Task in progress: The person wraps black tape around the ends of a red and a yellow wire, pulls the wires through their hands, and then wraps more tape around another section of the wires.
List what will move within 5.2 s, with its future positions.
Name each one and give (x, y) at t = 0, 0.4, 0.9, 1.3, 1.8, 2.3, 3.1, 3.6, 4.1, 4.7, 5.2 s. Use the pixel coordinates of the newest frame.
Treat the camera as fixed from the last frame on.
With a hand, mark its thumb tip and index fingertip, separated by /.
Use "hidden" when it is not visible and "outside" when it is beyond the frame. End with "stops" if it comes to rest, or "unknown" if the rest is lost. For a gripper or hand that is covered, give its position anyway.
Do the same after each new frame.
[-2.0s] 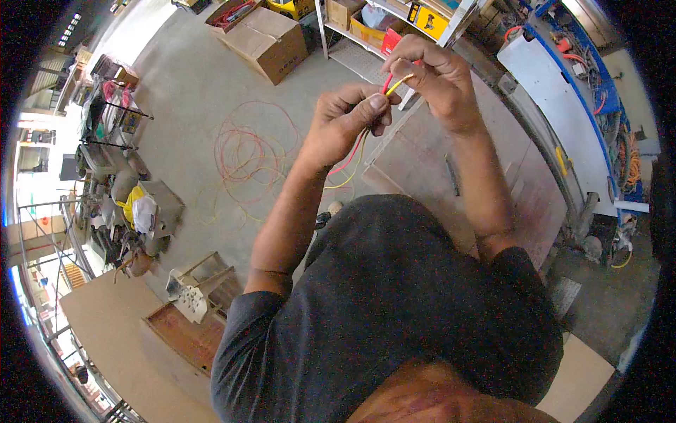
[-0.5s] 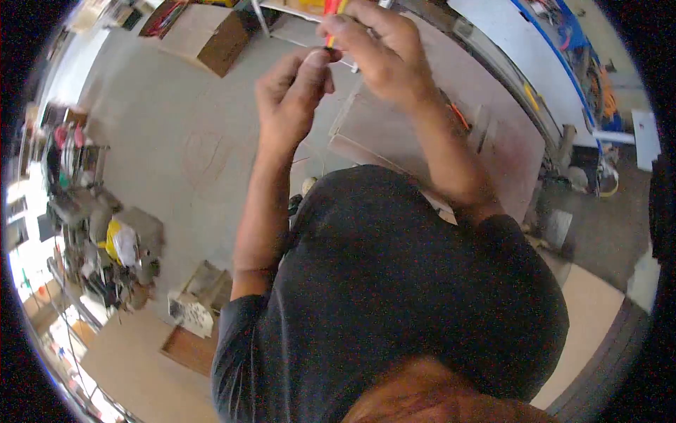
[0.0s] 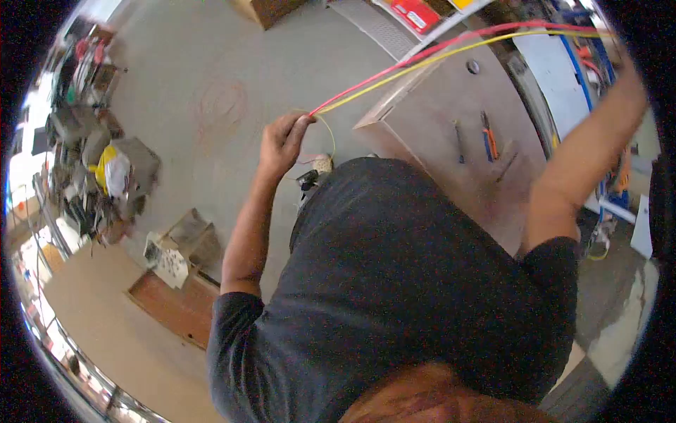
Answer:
red and yellow wires: (386, 74) (108, 170) (175, 141) (202, 50) (372, 33) (342, 56) (307, 65) (311, 56) (325, 77) (322, 76) (339, 78)
black tape roll: (473, 67) (473, 67) (473, 67) (473, 67) (473, 67) (473, 67) (473, 67) (473, 67) (458, 63) (366, 75) (361, 82)
left hand: (305, 118)/(309, 119) (117, 239)/(118, 239) (191, 235)/(190, 229) (203, 68)/(228, 55) (329, 98)/(333, 106) (307, 149)/(311, 155) (299, 106)/(307, 113) (309, 96)/(311, 103) (324, 92)/(328, 96) (332, 85)/(329, 83) (349, 81)/(344, 90)

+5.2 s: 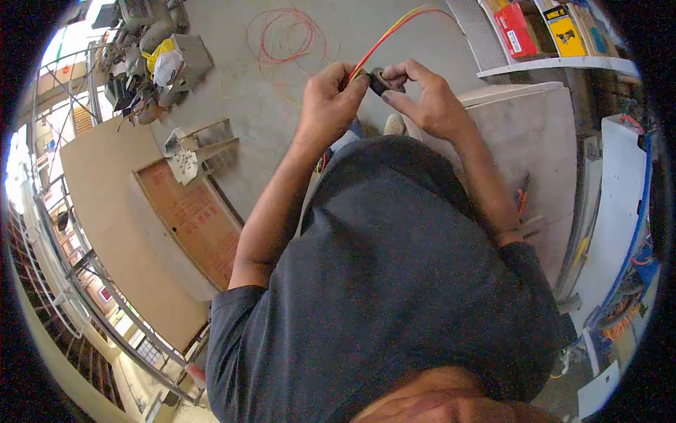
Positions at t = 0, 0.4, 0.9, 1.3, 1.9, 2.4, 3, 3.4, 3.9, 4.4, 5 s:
red and yellow wires: (357, 69) (362, 68) (348, 64) (356, 64) (364, 64) (367, 73) (349, 68) (357, 74) (364, 76) (382, 88) (385, 86)
black tape roll: (378, 82) (387, 85) (364, 77) (358, 74) (367, 82) (374, 94) (357, 61) (365, 78) (358, 78) (377, 110) (356, 93)
left hand: (364, 77)/(360, 83) (365, 82)/(360, 84) (334, 74)/(342, 73) (341, 74)/(347, 70) (353, 73)/(350, 79) (363, 75)/(359, 78) (349, 78)/(346, 69) (346, 75)/(348, 75) (355, 75)/(348, 81) (372, 91)/(362, 93) (373, 90)/(366, 91)
right hand: (390, 97)/(388, 79) (380, 88)/(373, 77) (367, 80)/(364, 79) (360, 76)/(360, 78) (363, 75)/(363, 64) (374, 78)/(372, 68) (370, 64)/(363, 56) (372, 71)/(368, 64) (372, 73)/(369, 65) (352, 72)/(360, 65) (344, 64)/(352, 60)

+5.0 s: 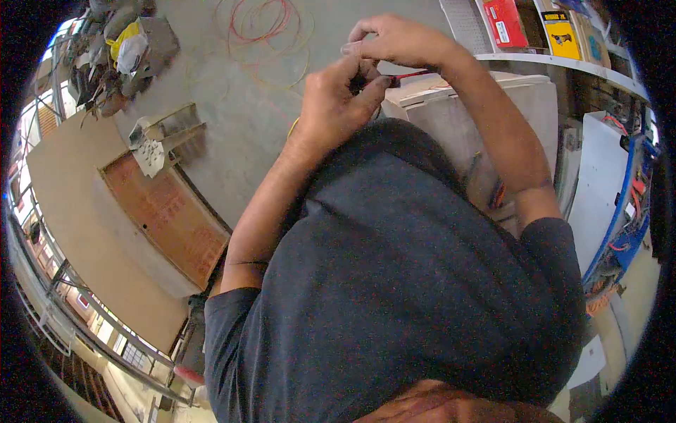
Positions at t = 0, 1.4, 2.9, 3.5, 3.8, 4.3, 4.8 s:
red and yellow wires: (395, 78) (392, 76) (371, 47) (373, 71) (400, 72) (357, 70) (355, 49)
black tape roll: (360, 82) (368, 55) (376, 68) (380, 79) (384, 76) (356, 54) (340, 51)
left hand: (382, 82)/(373, 82) (374, 83)/(369, 84) (367, 57)/(355, 56) (377, 78)/(368, 70) (378, 86)/(381, 73) (353, 75)/(351, 69) (353, 59)/(346, 53)
right hand: (347, 49)/(352, 44) (353, 36)/(351, 16) (364, 63)/(362, 52) (361, 47)/(365, 38) (360, 65)/(352, 55) (353, 50)/(343, 17) (395, 79)/(399, 45)

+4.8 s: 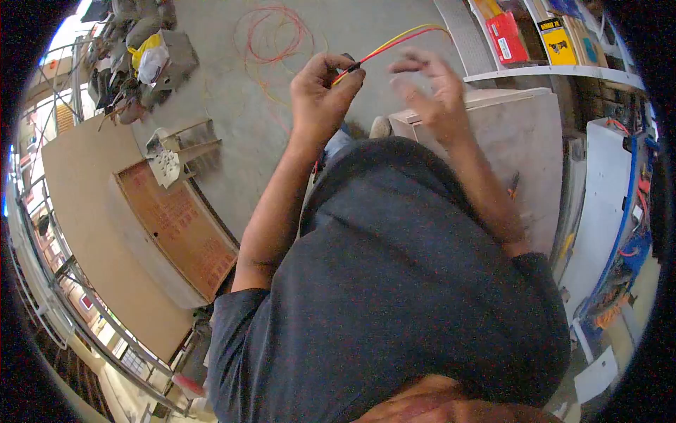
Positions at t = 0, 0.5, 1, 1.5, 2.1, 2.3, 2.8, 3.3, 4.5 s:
red and yellow wires: (361, 61) (379, 75) (352, 85) (380, 65) (358, 45) (373, 34) (328, 51) (281, 47) outside
black tape roll: (348, 63) (368, 68) (370, 75) (378, 87) (378, 84) (362, 82) (352, 156) (471, 116) (479, 131)
left hand: (360, 70)/(353, 65) (376, 92)/(369, 78) (342, 74)/(352, 75) (369, 77)/(364, 75) (370, 59)/(356, 65) (364, 32)/(354, 52) (337, 45)/(324, 54) (286, 52)/(286, 53) outside
right hand: (396, 86)/(399, 56) (351, 52)/(344, 39) (374, 89)/(372, 53) (371, 83)/(371, 75) (364, 66)/(362, 67) (352, 57)/(354, 57) (345, 135)/(354, 135) (467, 113)/(471, 113) (472, 132)/(483, 125)

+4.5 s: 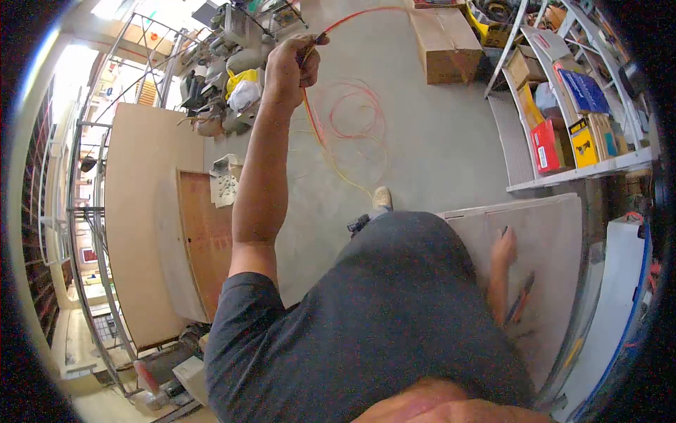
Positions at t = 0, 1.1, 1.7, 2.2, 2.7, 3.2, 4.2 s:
red and yellow wires: (317, 40) (444, 136) (453, 148) (437, 124) (437, 137) (421, 152) (298, 196)
left hand: (305, 37)/(325, 42) (426, 113)/(438, 140) (439, 148)/(445, 144) (406, 134)/(414, 143) (422, 139)/(427, 152) (376, 159)/(373, 161) (212, 296)/(215, 297)
right hand: (499, 233)/(510, 227) (470, 131)/(472, 133) (466, 158)/(467, 155) (480, 119)/(481, 122) (450, 138)/(457, 145) (470, 150)/(484, 149) (367, 124)/(373, 125)

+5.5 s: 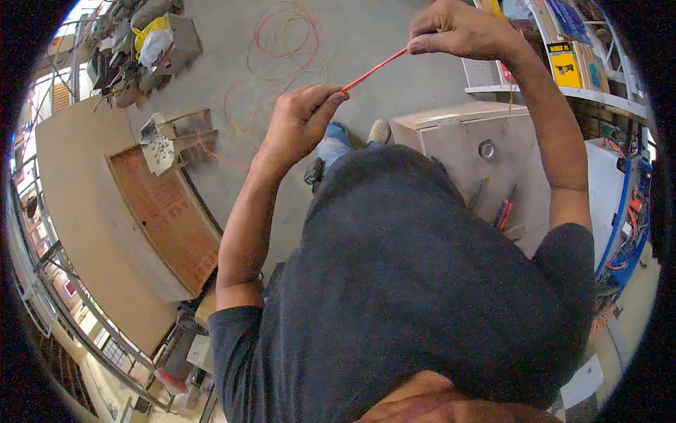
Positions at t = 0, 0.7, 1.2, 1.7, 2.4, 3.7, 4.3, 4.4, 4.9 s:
red and yellow wires: (372, 71) (371, 70) (349, 61) (331, 54) (378, 76) (388, 71) (405, 68) (405, 66) (429, 76)
black tape roll: (487, 150) (487, 150) (487, 150) (487, 150) (491, 149) (397, 91) (403, 89) (403, 86) (415, 90)
left hand: (339, 98)/(339, 96) (301, 144)/(306, 146) unknown
right hand: (417, 50)/(425, 49) outside/(475, 1) unknown

